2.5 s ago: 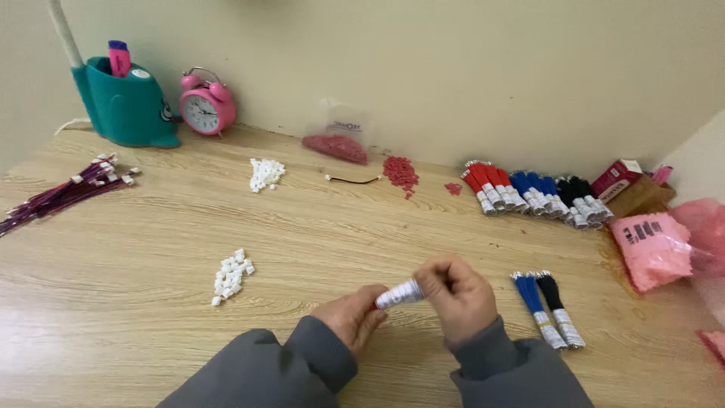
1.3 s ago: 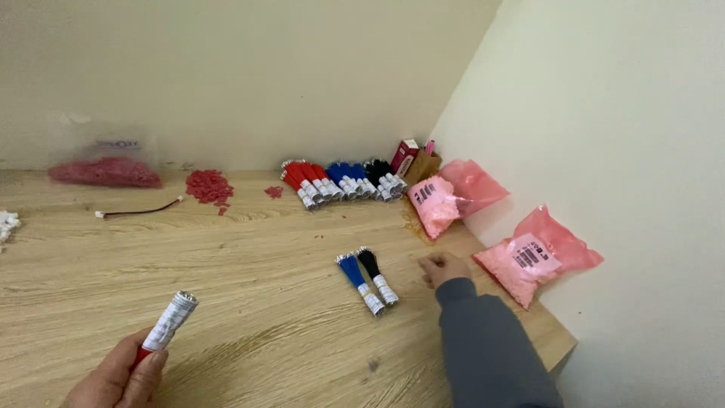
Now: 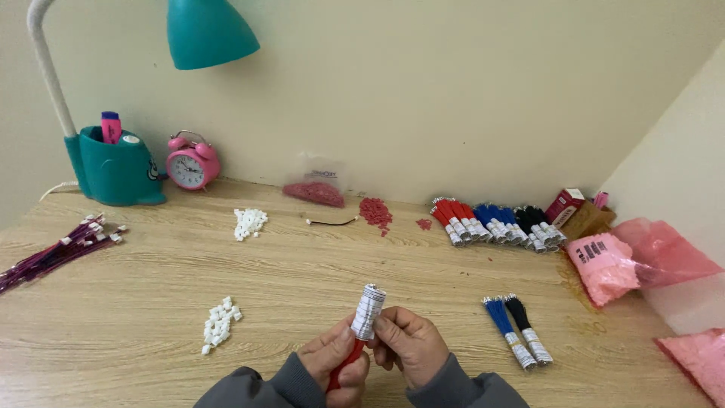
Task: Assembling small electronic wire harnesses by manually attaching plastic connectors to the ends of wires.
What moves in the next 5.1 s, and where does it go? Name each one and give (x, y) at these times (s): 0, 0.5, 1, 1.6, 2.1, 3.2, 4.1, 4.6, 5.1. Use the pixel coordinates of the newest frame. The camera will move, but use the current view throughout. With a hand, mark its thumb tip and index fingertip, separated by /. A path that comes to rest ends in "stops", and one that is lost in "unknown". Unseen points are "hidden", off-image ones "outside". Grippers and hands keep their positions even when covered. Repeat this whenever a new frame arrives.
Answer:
large bundle of red wires: (349, 356) (380, 356) (388, 344) (373, 389) (376, 335) (360, 366) (346, 356) (349, 350) (454, 333)
white printed paper wrapper: (367, 312) (452, 287) hidden hidden hidden hidden hidden hidden hidden
left hand: (349, 332)/(375, 320) (371, 357)/(408, 362) (387, 357)/(396, 357) (379, 401)/(373, 353) (370, 337)/(370, 327) (360, 332)/(369, 325) (336, 322)/(342, 321) (342, 326)/(358, 318) (367, 341)/(361, 312)
right hand: (378, 320)/(374, 330) (465, 288)/(460, 278) outside outside/(384, 401) (376, 354)/(370, 360) (364, 325)/(364, 327) (398, 302)/(385, 311) (344, 366)/(354, 351) (454, 346)/(468, 353)

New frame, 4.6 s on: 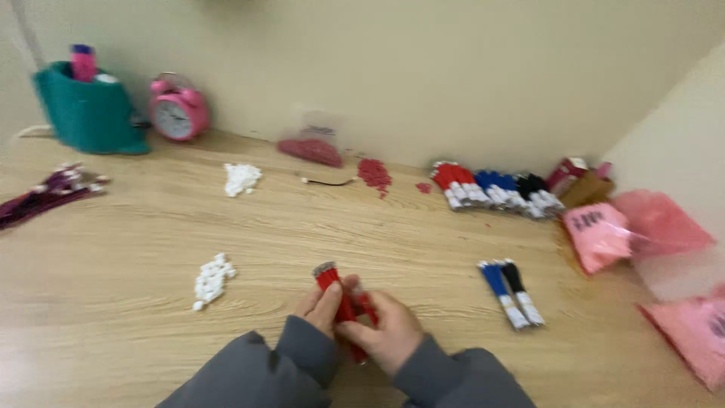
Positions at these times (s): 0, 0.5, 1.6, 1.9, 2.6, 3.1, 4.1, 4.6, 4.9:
large bundle of red wires: (343, 311) (448, 297) (453, 309) stops
small bunch of red wires: (366, 306) hidden hidden (332, 282) (329, 284) (329, 292) (339, 273) (337, 278) (336, 279)
left hand: (336, 287)/(353, 279) (362, 303)/(355, 274) (314, 285)/(333, 254) (240, 258)/(252, 239) (275, 320)/(279, 296) (280, 326)/(283, 321) (307, 280)/(308, 282) (298, 273)/(302, 273) (294, 272)/(300, 281)
right hand: (338, 326)/(348, 311) (447, 309)/(460, 316) (337, 334)/(336, 339) (332, 289)/(326, 286) (315, 289)/(314, 279) (312, 293)/(315, 298) (325, 278)/(326, 286) (320, 285)/(319, 288) (321, 284)/(330, 297)

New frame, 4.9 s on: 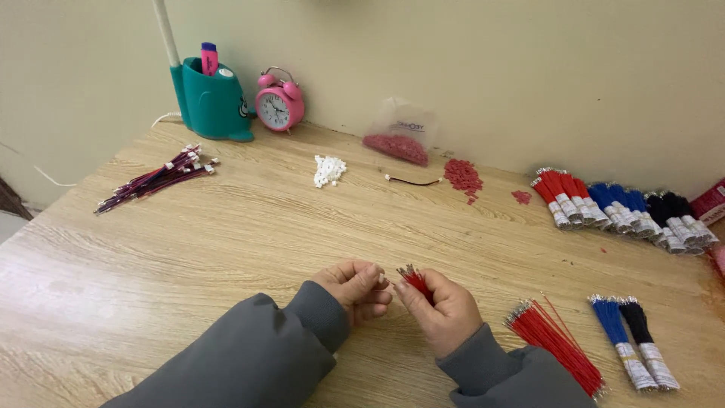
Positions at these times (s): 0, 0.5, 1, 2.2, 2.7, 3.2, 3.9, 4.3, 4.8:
left hand: (374, 269)/(379, 279) (373, 269)/(382, 270) (377, 272)/(382, 276) (383, 278)/(382, 281) (365, 265)/(370, 251) (353, 318)/(361, 302) (383, 291)/(385, 285) (382, 289)/(384, 287) (372, 290)/(380, 272)
right hand: (401, 286)/(409, 301) (399, 289)/(402, 302) (398, 290)/(402, 301) (396, 292)/(403, 297) (399, 286)/(401, 283) (412, 273)/(411, 274) (392, 293)/(397, 304) (395, 291)/(397, 295) (397, 293)/(402, 297)

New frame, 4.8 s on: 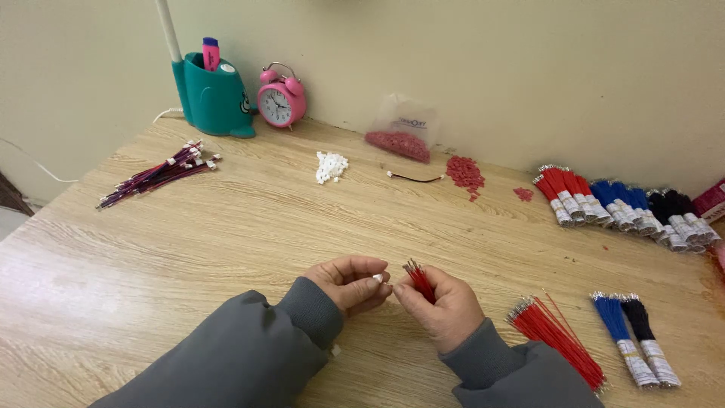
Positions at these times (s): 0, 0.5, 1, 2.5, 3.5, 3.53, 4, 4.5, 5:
left hand: (374, 286)/(382, 268) (379, 291)/(382, 274) (381, 292)/(385, 278) (345, 341)/(346, 340) (385, 274)/(384, 260) (387, 277)/(387, 262) (388, 281)/(390, 277) stops
right hand: (398, 289)/(403, 293) (397, 292)/(403, 296) (398, 296)/(404, 298) (415, 274)/(411, 273) (408, 275)/(405, 280) (407, 276)/(403, 278) (396, 289)/(396, 296) (403, 284)/(407, 287) (401, 283)/(402, 282)

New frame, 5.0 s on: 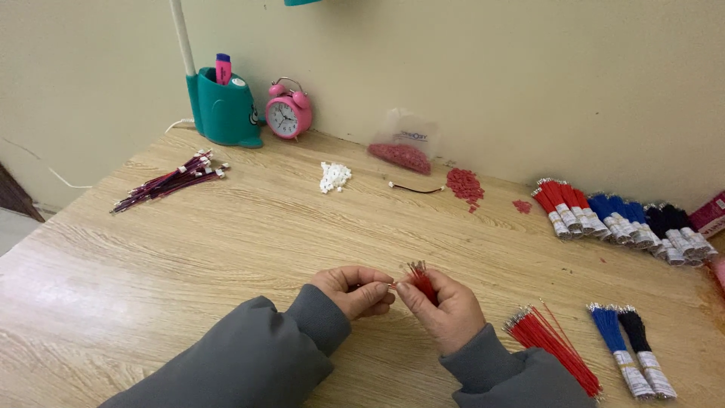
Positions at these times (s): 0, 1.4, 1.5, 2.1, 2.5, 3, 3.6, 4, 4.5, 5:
small bunch of red wires: (423, 283) (426, 290) (426, 290) (412, 295) (417, 284) (423, 278) (437, 266) (438, 278) (420, 289) (422, 290)
left hand: (384, 286)/(386, 282) (383, 293)/(381, 272) (382, 293)/(380, 274) (378, 294)/(379, 270) (355, 314)/(357, 284) (362, 302)/(354, 300) (374, 312)/(377, 310) (390, 289)/(398, 280) (390, 291)/(391, 287) (376, 284)/(380, 277)
right hand: (400, 290)/(401, 289) (404, 296)/(405, 298) (406, 297)/(406, 298) (396, 296)/(399, 297) (414, 287)/(409, 281) (411, 282)/(411, 287) (427, 269)/(421, 279) (416, 281)/(410, 276) (401, 292)/(402, 303) (403, 292)/(405, 301)

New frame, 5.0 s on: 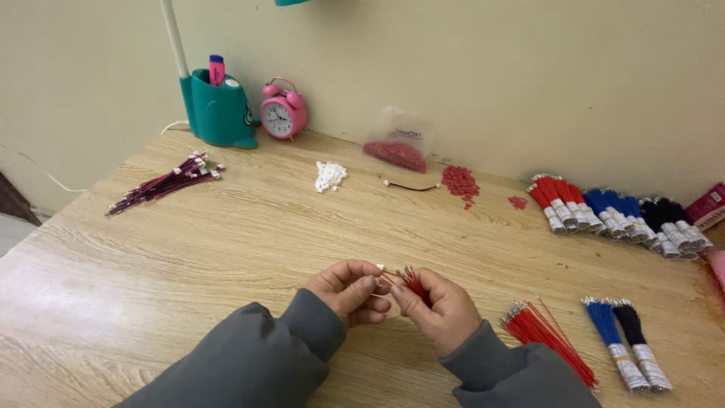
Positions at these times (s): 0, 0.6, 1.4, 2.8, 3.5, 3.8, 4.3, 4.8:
small bunch of red wires: (416, 287) (422, 286) (418, 290) (427, 267) (408, 285) (407, 289) (412, 287) (416, 288)
left hand: (371, 282)/(374, 275) (372, 286)/(375, 275) (375, 287)/(376, 277) (320, 319)/(324, 297) (351, 307)/(352, 300) (385, 286)/(389, 283) (380, 287)/(382, 285) (371, 284)/(380, 273)
right hand: (397, 290)/(399, 298) (396, 293)/(399, 296) (399, 294)/(405, 295) (420, 275)/(417, 258) (393, 289)/(388, 285) (392, 291)/(392, 295) (396, 289)/(395, 290) (398, 288)/(399, 299)

